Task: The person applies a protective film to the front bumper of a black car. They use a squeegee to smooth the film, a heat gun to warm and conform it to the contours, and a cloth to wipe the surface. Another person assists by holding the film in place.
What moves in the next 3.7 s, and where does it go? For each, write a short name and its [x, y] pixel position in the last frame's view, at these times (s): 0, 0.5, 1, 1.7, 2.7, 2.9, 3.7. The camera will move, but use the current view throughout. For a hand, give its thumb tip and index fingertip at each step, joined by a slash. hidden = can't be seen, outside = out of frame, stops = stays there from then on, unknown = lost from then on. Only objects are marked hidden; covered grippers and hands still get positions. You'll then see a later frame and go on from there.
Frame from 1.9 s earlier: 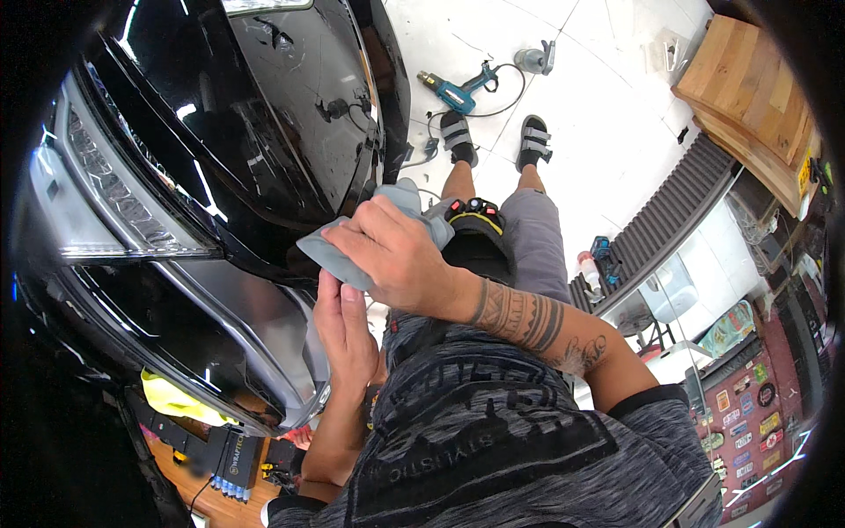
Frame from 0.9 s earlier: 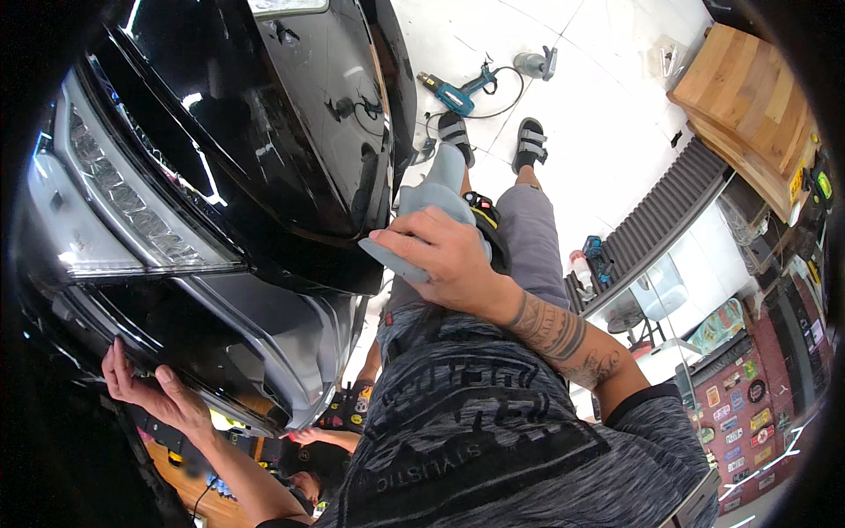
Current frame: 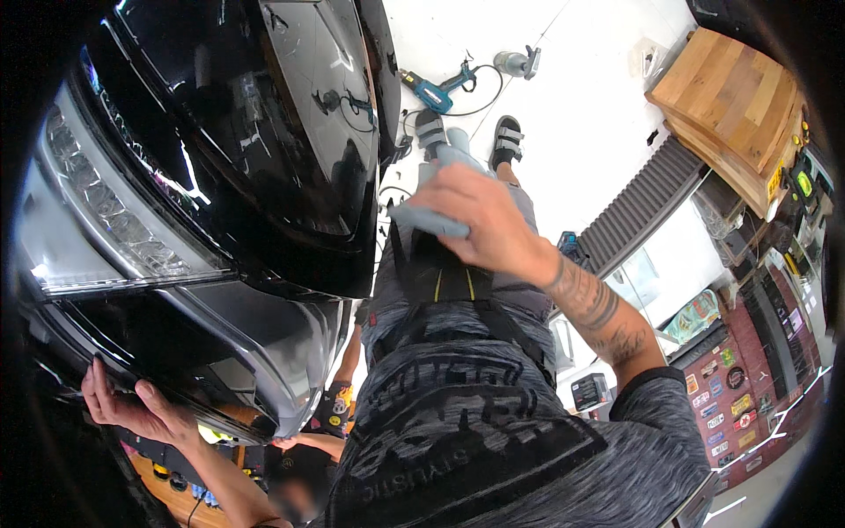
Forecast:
gray microfiber cloth: [430, 215] [408, 203] [421, 204] [293, 218] [295, 156] [308, 85] [337, 13]
left hand: [134, 384]/[93, 361] [134, 386]/[91, 362] [136, 378]/[93, 357] [136, 366]/[95, 342] [147, 358]/[103, 348] [147, 360]/[102, 346] [119, 436]/[96, 440]
right hand: [431, 227]/[408, 206] [350, 278]/[344, 254] [304, 256]/[298, 214] [208, 146]/[211, 92] [290, 227]/[219, 230] [169, 27]/[113, 71] [354, 114]/[308, 103]

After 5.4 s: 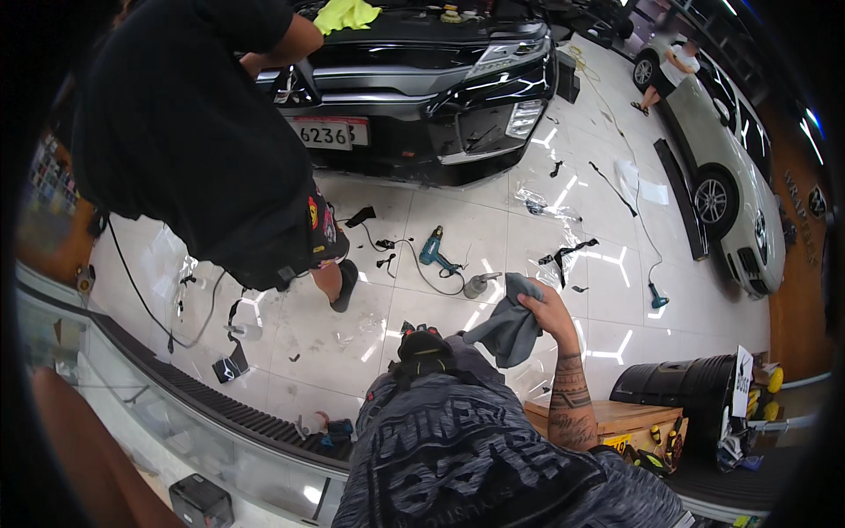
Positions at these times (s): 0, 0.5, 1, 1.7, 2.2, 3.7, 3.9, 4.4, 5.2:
gray microfiber cloth: [510, 323] [544, 283] [518, 253] [469, 202] [462, 175] [405, 114] [406, 120] [445, 124] [455, 103]
left hand: [85, 433]/[81, 414] [502, 240]/[500, 236] [509, 241]/[506, 243] [467, 183]/[466, 186] [467, 173]/[457, 176] [423, 125]/[433, 111] [429, 128]/[435, 111] [442, 127]/[442, 109] [467, 118]/[452, 100]
right hand: [517, 298]/[512, 283] [552, 280]/[551, 272] [520, 234]/[511, 237] [473, 181]/[472, 188] [470, 170]/[463, 177] [500, 178]/[502, 180] [510, 178]/[512, 181] [445, 111]/[436, 120] [453, 104]/[457, 108]

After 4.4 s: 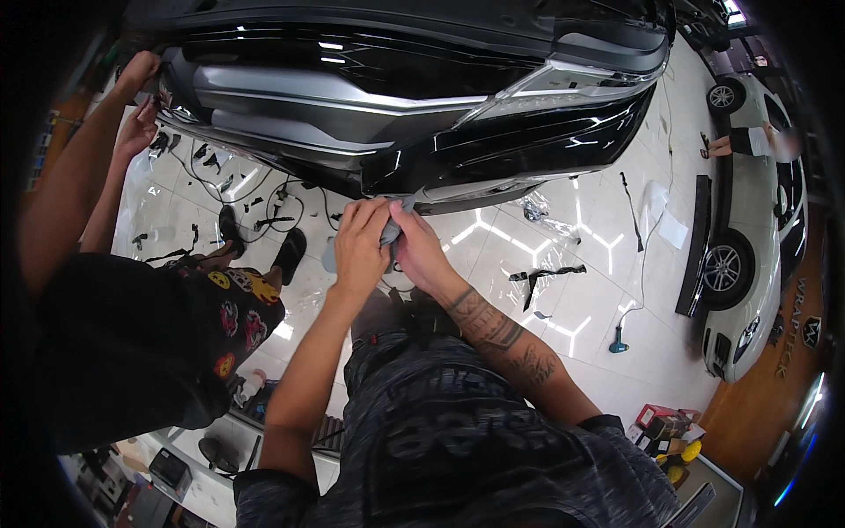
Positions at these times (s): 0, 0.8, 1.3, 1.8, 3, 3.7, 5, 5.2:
gray microfiber cloth: [389, 230] [424, 184] [402, 179] [393, 226] [407, 258] [450, 314] [451, 227] [454, 222]
left hand: [385, 233]/[393, 199] [430, 237]/[415, 191] [409, 228]/[399, 189] [398, 247]/[386, 198] [399, 225]/[392, 200] [385, 160]/[386, 156] [394, 164]/[397, 158] [398, 163]/[400, 158]
right hand: [396, 206]/[384, 202] [421, 183]/[435, 177] [404, 182]/[420, 173] [393, 210]/[398, 207] [527, 35]/[541, 23] [469, 293]/[456, 266] [393, 184]/[413, 154] [394, 180]/[415, 157]

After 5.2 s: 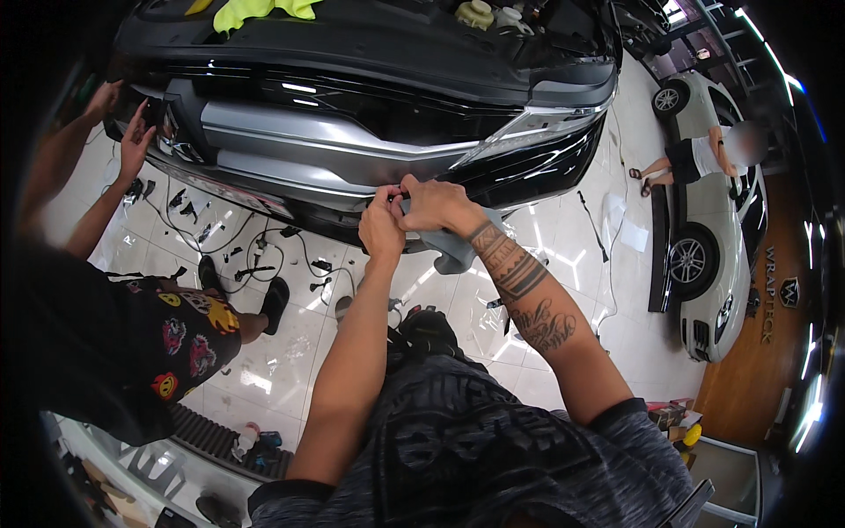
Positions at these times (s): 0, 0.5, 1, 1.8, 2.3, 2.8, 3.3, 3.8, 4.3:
gray microfiber cloth: [452, 247] [448, 249] [453, 248] [457, 246] [461, 243] [483, 228] [484, 223] [472, 218] [476, 206]
right hand: [398, 213]/[411, 192] [405, 220]/[412, 187] [407, 210]/[418, 191] [418, 223]/[414, 189] [422, 227]/[413, 192] [424, 237]/[412, 189] [427, 234]/[413, 193] [412, 194]/[412, 184] [411, 194]/[412, 192]

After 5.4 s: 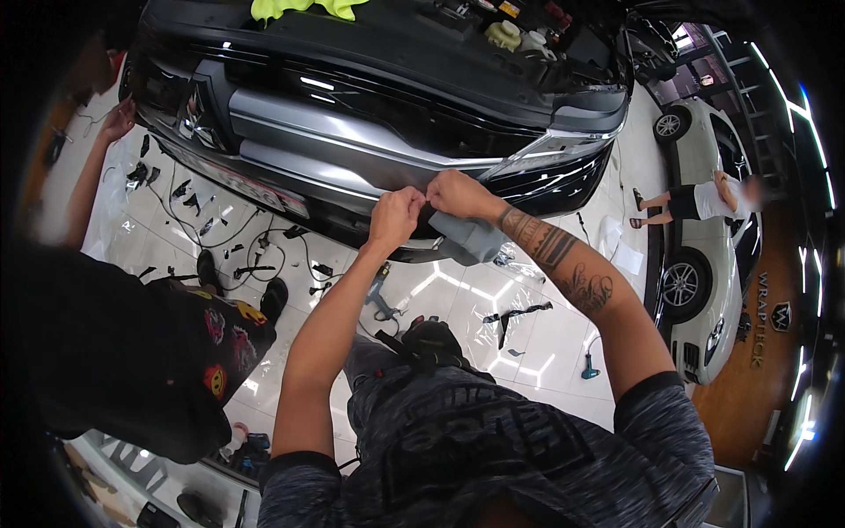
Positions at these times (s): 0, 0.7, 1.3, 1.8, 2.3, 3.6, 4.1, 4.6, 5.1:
gray microfiber cloth: [469, 236] [466, 233] [501, 323] [447, 297] [479, 261] [418, 275] [430, 276] [420, 259] [502, 219]
left hand: [418, 201]/[419, 200] [422, 198]/[422, 197] [506, 325]/[499, 309] [438, 255]/[442, 257] [451, 214]/[467, 215] [403, 220]/[413, 228] [412, 229]/[425, 236] [406, 223]/[418, 232] [389, 223]/[389, 211]
right hand: [435, 198]/[436, 200] [444, 181]/[433, 185] [509, 283]/[506, 279] [445, 272]/[437, 271] [465, 207]/[474, 204] [415, 214]/[423, 225] [430, 219]/[439, 226] [419, 229]/[427, 232] [446, 230]/[435, 218]

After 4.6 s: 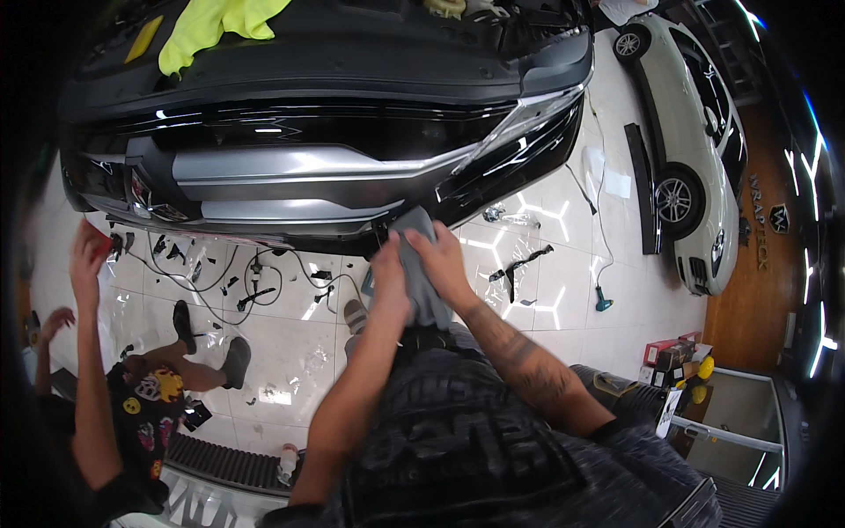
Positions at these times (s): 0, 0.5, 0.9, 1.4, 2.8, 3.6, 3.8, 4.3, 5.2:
gray microfiber cloth: [419, 264] [493, 207] [470, 220] [473, 275] [470, 300] [471, 226] [473, 218] [433, 243] [451, 239]
left hand: [395, 231]/[409, 235] [377, 236]/[374, 223] [391, 238]/[385, 223] [391, 236]/[385, 219] [391, 224]/[388, 217] [376, 221]/[375, 217] [362, 227]/[361, 218] [360, 240]/[360, 232] [389, 253]/[380, 234]
right hand: [410, 237]/[418, 234] [438, 232]/[423, 222] [409, 240]/[410, 230] [468, 250]/[459, 226] [463, 286]/[457, 267] [446, 252]/[425, 237] [430, 241]/[413, 231] [425, 222]/[424, 218] [449, 220]/[431, 199]

